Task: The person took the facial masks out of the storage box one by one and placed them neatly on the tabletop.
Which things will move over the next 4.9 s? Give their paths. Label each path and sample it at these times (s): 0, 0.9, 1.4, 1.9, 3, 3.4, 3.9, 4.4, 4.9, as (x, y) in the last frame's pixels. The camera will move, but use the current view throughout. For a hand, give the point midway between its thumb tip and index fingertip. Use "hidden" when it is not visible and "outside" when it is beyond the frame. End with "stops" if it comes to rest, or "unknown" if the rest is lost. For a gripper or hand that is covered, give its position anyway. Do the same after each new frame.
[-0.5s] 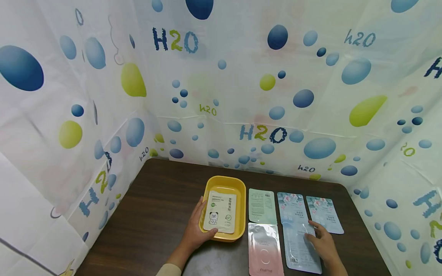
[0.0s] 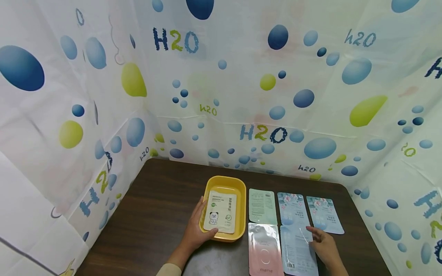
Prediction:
right hand: (303, 235) (308, 233) (311, 230) (314, 227) (314, 206) (307, 196) (288, 187) (271, 183) (257, 181)

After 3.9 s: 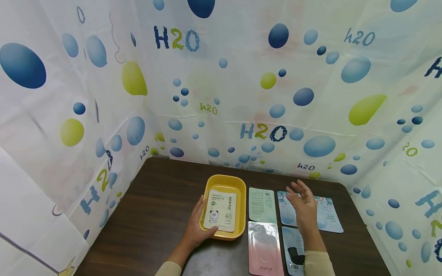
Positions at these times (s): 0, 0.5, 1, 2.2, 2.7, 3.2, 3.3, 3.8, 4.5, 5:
right hand: (288, 186) (271, 181) (257, 179) (232, 190) (226, 192) stops

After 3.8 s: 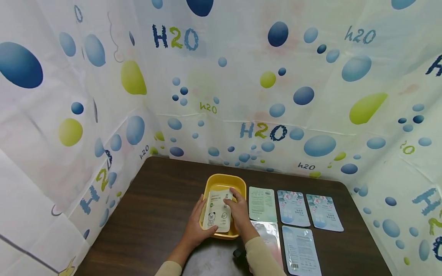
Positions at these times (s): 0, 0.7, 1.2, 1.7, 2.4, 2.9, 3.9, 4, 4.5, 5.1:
white facial mask packet with cartoon bear: (218, 210) (219, 211) (221, 208) (225, 204) (231, 197) (238, 194) (255, 193) (257, 192) (264, 195) (276, 198)
right hand: (222, 193) (220, 194) (222, 192) (229, 187) (236, 182) (242, 178) (261, 177) (263, 177) (270, 179) (281, 181)

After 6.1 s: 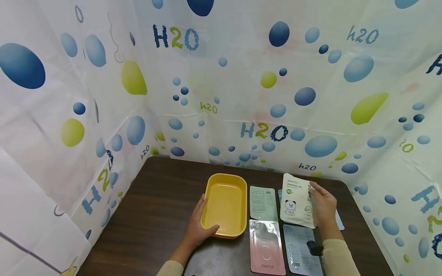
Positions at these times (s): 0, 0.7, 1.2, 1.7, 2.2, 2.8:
white facial mask packet with cartoon bear: (299, 201) (315, 212) (326, 222) (338, 239) (337, 254) (338, 256)
right hand: (305, 184) (321, 194) (332, 204) (337, 219) (338, 234) (335, 240)

